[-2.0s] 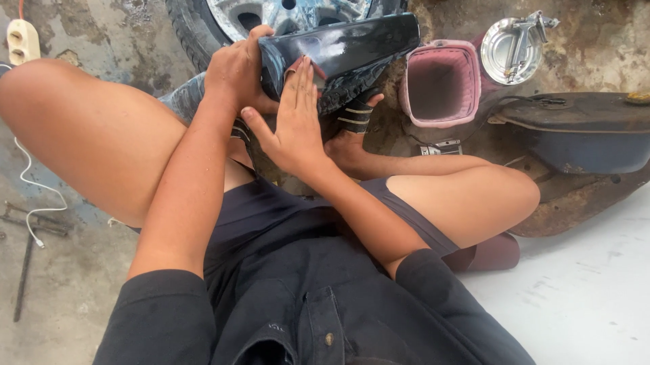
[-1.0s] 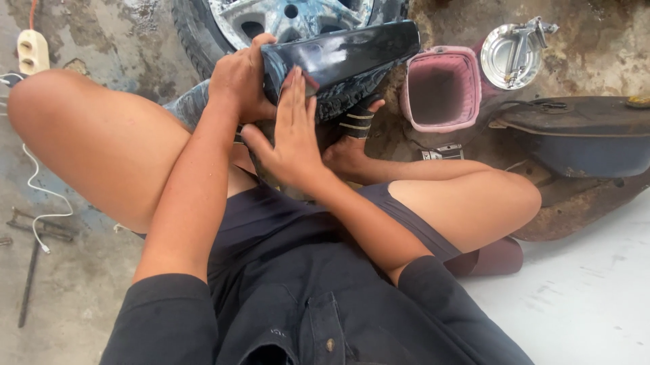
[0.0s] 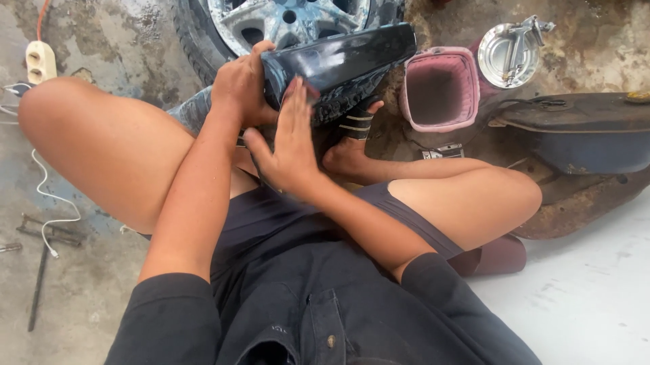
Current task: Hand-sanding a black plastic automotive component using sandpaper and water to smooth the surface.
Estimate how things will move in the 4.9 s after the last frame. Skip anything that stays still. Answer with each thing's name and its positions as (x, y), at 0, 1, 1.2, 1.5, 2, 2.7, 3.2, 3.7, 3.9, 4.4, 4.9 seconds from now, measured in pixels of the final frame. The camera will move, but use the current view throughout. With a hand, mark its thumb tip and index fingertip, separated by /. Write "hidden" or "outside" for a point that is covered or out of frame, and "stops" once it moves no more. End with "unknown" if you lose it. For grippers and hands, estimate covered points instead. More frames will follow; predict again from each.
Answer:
folded piece of red sandpaper: (301, 94) (291, 103) (300, 88) (300, 92) (306, 79) (304, 92) (309, 90) (310, 91) (301, 97) stops
left hand: (288, 102)/(271, 48) (286, 95)/(269, 50) (287, 97)/(270, 48) (287, 102)/(271, 50) (279, 115)/(268, 54) (279, 106)/(269, 51) (283, 113)/(268, 49) (284, 114)/(270, 50) (289, 105)/(270, 50) stops
right hand: (249, 135)/(292, 90) (239, 156)/(281, 103) (247, 136)/(289, 87) (247, 135)/(292, 87) (260, 112)/(294, 69) (250, 129)/(295, 84) (257, 123)/(295, 83) (260, 123)/(297, 82) (250, 136)/(291, 90) (243, 148)/(287, 97) (248, 140)/(287, 93)

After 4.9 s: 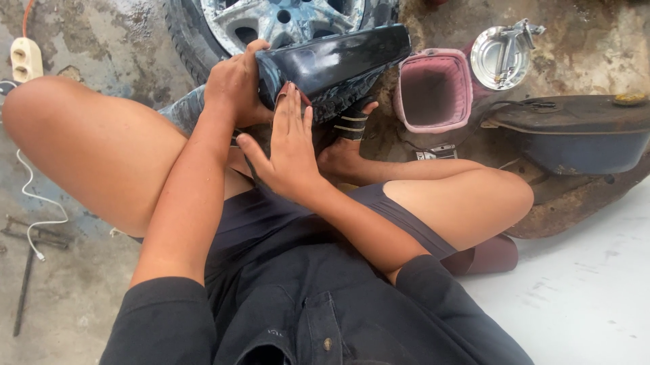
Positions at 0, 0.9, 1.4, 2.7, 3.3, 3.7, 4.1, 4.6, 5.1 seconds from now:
folded piece of red sandpaper: (292, 98) (323, 76) (293, 104) (306, 87) (302, 85) (297, 87) (305, 81) (308, 81) (296, 93)
left hand: (283, 99)/(265, 47) (282, 116)/(265, 47) (284, 96)/(265, 46) (283, 104)/(265, 45) (277, 103)/(263, 44) (277, 99)/(265, 44) (279, 107)/(264, 46) (279, 105)/(263, 43) (282, 92)/(265, 44)
right hand: (242, 139)/(283, 91) (264, 120)/(309, 65) (218, 171)/(285, 96) (239, 133)/(294, 79) (235, 134)/(291, 77) (234, 143)/(287, 79) (240, 131)/(292, 73) (239, 127)/(294, 69) (230, 152)/(284, 88)

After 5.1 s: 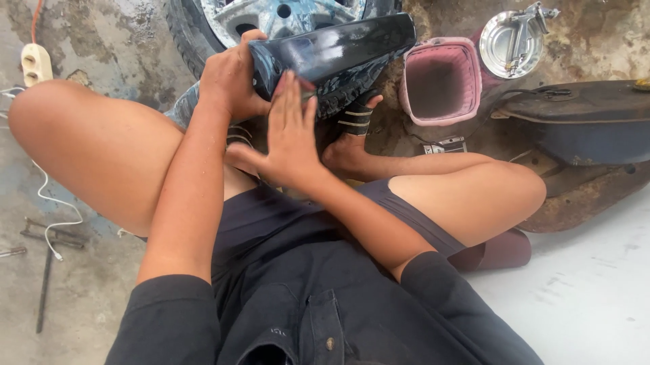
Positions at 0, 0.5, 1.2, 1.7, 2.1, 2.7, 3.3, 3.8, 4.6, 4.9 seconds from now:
left hand: (281, 87)/(262, 38) (284, 85)/(261, 33) (286, 112)/(261, 42) (286, 112)/(261, 42) (286, 110)/(260, 38) (287, 109)/(261, 40) (281, 92)/(264, 37) (284, 79)/(263, 37) stops
right hand: (229, 149)/(282, 83) (221, 164)/(280, 91) (235, 149)/(286, 80) (220, 166)/(280, 87) (231, 149)/(285, 79) (222, 160)/(279, 88) (228, 145)/(286, 79) (223, 148)/(283, 80) (222, 157)/(279, 85) (223, 159)/(278, 87)

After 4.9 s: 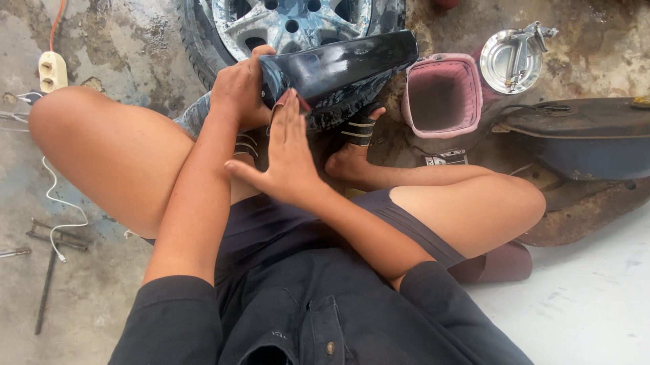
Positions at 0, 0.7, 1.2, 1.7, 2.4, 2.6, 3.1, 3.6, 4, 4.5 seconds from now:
folded piece of red sandpaper: (291, 104) (310, 93) (316, 94) (315, 94) (328, 83) (312, 94) (316, 90) (329, 82) (318, 95) (316, 93)
left hand: (287, 96)/(270, 53) (288, 108)/(272, 53) (286, 117)/(270, 53) (284, 117)/(271, 55) (291, 116)/(271, 53) (284, 114)/(271, 55) stops
right hand: (229, 167)/(284, 100) (240, 142)/(300, 83) (249, 139)/(307, 85) (250, 138)/(307, 83) (258, 140)/(318, 74) (246, 158)/(299, 86) (241, 149)/(305, 81) (258, 132)/(320, 73) (243, 141)/(309, 88) (253, 138)/(307, 83)

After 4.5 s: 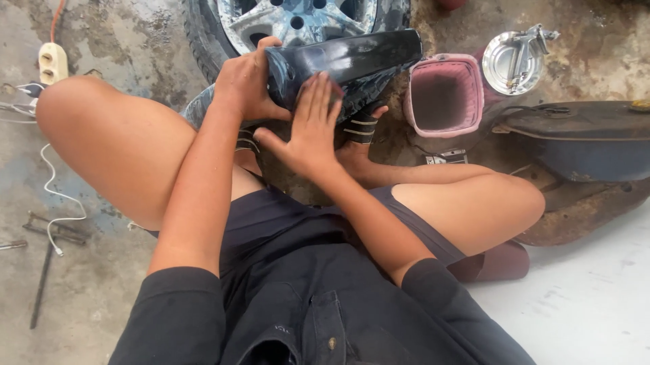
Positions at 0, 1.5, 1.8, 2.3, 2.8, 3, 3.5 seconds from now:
folded piece of red sandpaper: (321, 89) (311, 84) (307, 88) (308, 87) (284, 119) (285, 108) (285, 105)
left hand: (288, 113)/(276, 44) (289, 114)/(276, 46) (295, 113)/(277, 47) (295, 115)/(278, 47) (282, 96)/(275, 44) (291, 88)/(278, 44) (292, 88)/(275, 45)
right hand: (257, 132)/(313, 78) (263, 122)/(303, 69) (291, 110)/(297, 82) (308, 106)/(302, 84) (284, 135)/(286, 100) (284, 123)/(291, 88) (277, 122)/(295, 87)

